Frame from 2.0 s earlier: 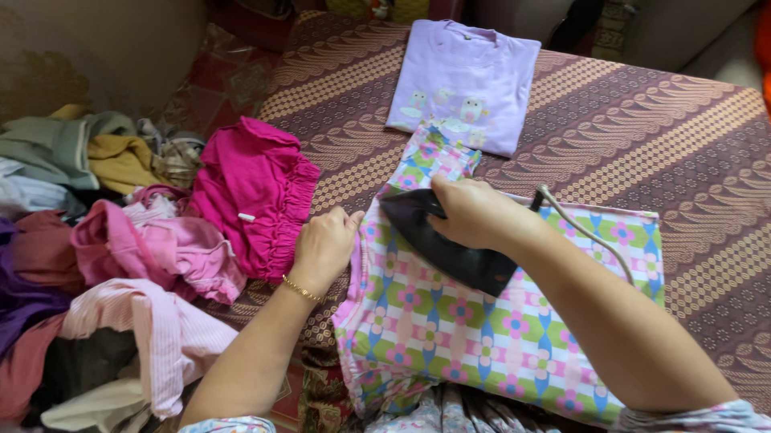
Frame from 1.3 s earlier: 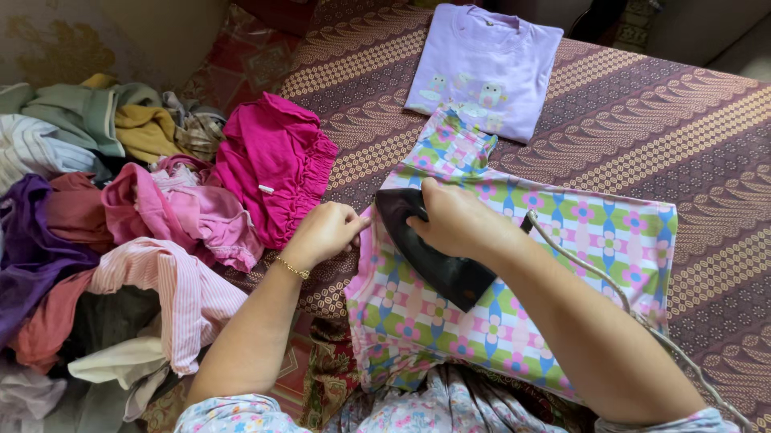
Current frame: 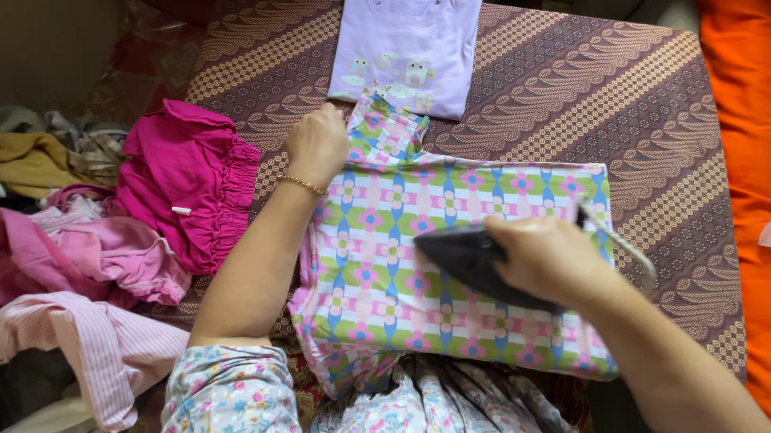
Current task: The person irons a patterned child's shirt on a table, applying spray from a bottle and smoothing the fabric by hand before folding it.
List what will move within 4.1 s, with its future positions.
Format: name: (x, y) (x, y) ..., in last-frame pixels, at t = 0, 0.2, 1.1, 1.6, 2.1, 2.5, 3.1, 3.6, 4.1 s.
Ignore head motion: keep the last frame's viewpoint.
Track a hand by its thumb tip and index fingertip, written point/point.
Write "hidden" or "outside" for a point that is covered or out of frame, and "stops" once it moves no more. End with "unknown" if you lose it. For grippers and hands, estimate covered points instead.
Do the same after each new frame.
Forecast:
black clothes iron: (492, 265) (552, 238) (547, 190) (499, 181) (445, 204) (363, 154) (371, 169) (346, 141) (414, 157)
left hand: (341, 112)/(331, 125) (344, 111)/(335, 125) (346, 122)/(333, 124) (349, 123)/(333, 129) (335, 124)/(322, 132) (326, 180)/(312, 188) (324, 186)/(316, 190) stops
right hand: (495, 258)/(500, 240) (550, 224)/(555, 198) (553, 178)/(540, 146) (503, 168)/(496, 148) (415, 179)/(423, 144) (333, 110)/(344, 93) (340, 134)/(340, 105) (318, 102)/(322, 80) (393, 126)/(389, 93)

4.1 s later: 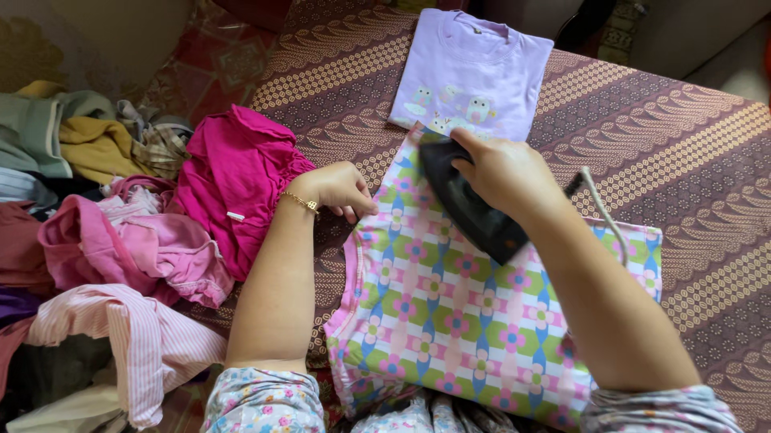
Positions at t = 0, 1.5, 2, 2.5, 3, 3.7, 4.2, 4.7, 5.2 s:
black clothes iron: (472, 198) (464, 260) (410, 232) (397, 230) (578, 265) (559, 248) outside outside outside
pink and green floral child's shirt: (482, 307) (482, 307) (482, 307) (482, 307) (482, 307) (482, 307) (503, 284) (519, 286) (534, 151)
left hand: (373, 210)/(364, 212) (391, 150)/(369, 170) (334, 119)/(331, 140) (337, 125)/(331, 140) (402, 166)/(398, 155) (415, 168)/(409, 145) (414, 159)/(394, 140) (423, 119)/(420, 83) (427, 126)/(413, 110)
right hand: (456, 166)/(457, 133) (452, 245)/(431, 212) (389, 210)/(377, 179) (373, 209)/(363, 178) (574, 251)/(560, 210) (569, 231)/(545, 192) outside (701, 223)/(693, 216) (631, 228)/(634, 193)

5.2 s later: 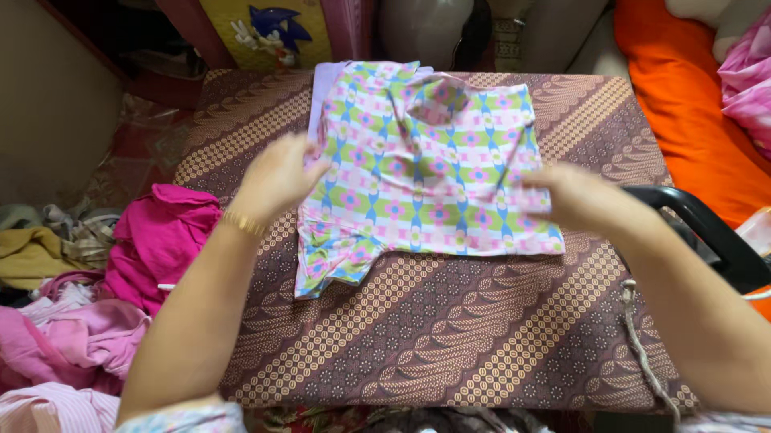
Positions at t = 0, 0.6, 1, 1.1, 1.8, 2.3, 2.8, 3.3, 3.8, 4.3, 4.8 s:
black clothes iron: (699, 235) (699, 235) (699, 235) (699, 235) (699, 235) (699, 235) (699, 235) (699, 235) (699, 235) (699, 235) (654, 245)
pink and green floral child's shirt: (428, 168) (436, 179) (439, 182) (440, 176) (443, 181) (437, 166) stops
left hand: (326, 166)/(313, 155) (316, 255)/(302, 251) (325, 263)/(298, 245) (334, 278)/(299, 235) (326, 73)/(316, 79) (337, 60)/(331, 61) (403, 108)/(399, 81) (479, 133)/(469, 111) (558, 72)/(555, 70) (563, 76)/(556, 52) (450, 197)/(448, 165)
right hand: (529, 217)/(524, 186) (583, 262)/(587, 262) (576, 283)/(571, 263) (581, 271)/(575, 258) (567, 94)/(570, 100) (565, 63)/(576, 64) (462, 121)/(460, 113) (574, 237)/(590, 225) (575, 232)/(587, 226) (585, 243)/(599, 215) (684, 237)/(682, 175)

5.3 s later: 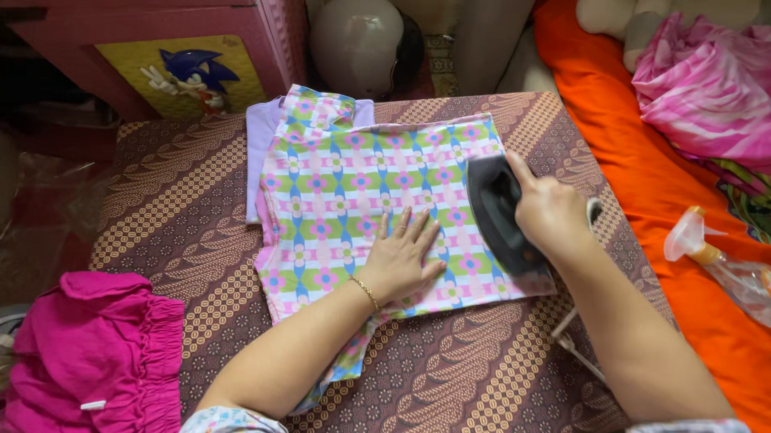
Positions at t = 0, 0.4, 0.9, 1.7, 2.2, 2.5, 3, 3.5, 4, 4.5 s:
black clothes iron: (508, 216) (483, 149) (539, 276) (474, 205) (445, 150) (456, 200) (443, 179) (478, 150) (474, 272) (416, 283)
right hand: (531, 199)/(515, 153) (504, 129)/(488, 88) (562, 270)/(551, 213) (492, 195)/(479, 145) (457, 130)/(443, 87) (468, 186)/(456, 139) (453, 163)/(432, 116) (494, 122)/(477, 85) (484, 270)/(483, 242) (433, 278)/(416, 251)

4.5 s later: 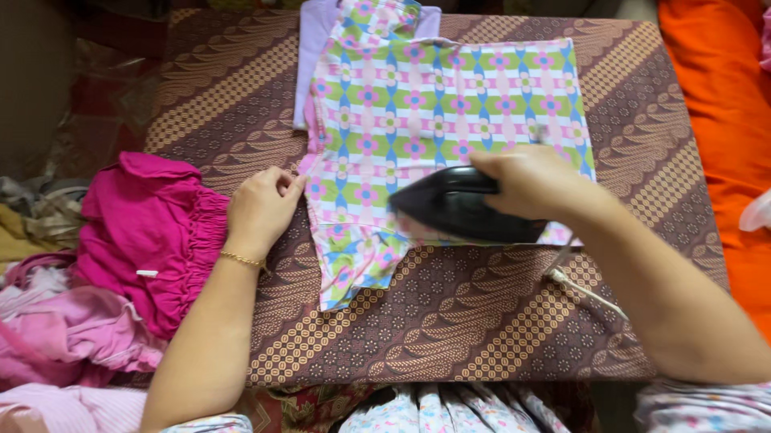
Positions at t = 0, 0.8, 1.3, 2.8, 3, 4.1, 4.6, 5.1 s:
black clothes iron: (470, 206) (376, 192) (381, 184) (322, 216) (372, 274) (350, 282) (373, 293) (420, 313)
pink and green floral child's shirt: (443, 138) (443, 138) (457, 155) (431, 163) (423, 177) stops
left hand: (304, 180)/(289, 188) (332, 266)/(318, 263) (320, 308)/(326, 295) (389, 329)/(387, 320) (341, 336)/(336, 323) (311, 340)/(299, 340) (240, 145)/(243, 157) (319, 213)/(299, 218)
right hand: (491, 199)/(478, 171) (372, 183)/(369, 148) (415, 300)/(403, 286) (323, 191)/(315, 175) (393, 258)/(392, 239) (366, 257)/(367, 251) (391, 270)/(390, 259) (440, 310)/(450, 291)

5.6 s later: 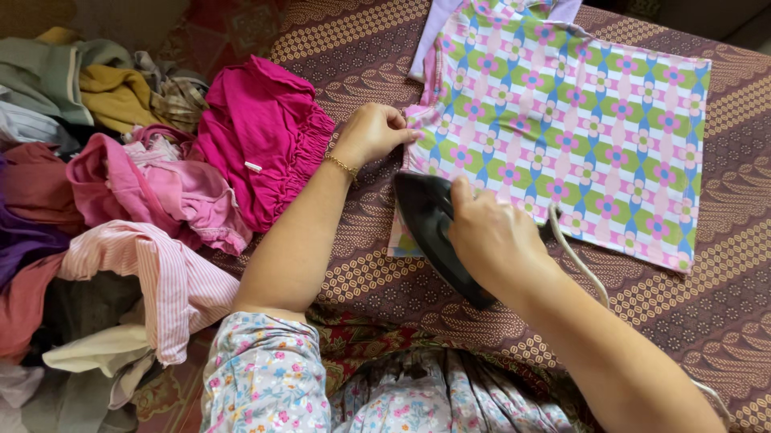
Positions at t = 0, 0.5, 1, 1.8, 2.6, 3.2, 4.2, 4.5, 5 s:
black clothes iron: (446, 235) (446, 240) (423, 248) (483, 267) (622, 211) (500, 175) (701, 232) (549, 156) (637, 185)
left hand: (419, 139)/(400, 134) (419, 137)/(403, 133) (420, 129)/(404, 132) (418, 134)/(403, 133) (417, 141)/(409, 145) (366, 103)/(367, 112) (433, 109)/(408, 107) (422, 114)/(400, 105) (406, 107)/(392, 106)
right hand: (453, 225)/(465, 187) (460, 228)/(469, 201) (444, 232)/(433, 210) (519, 264)/(507, 232) (635, 203)/(646, 156) (503, 162)/(502, 137) (716, 230)/(726, 193) (562, 149)/(571, 126) (657, 177)/(667, 147)

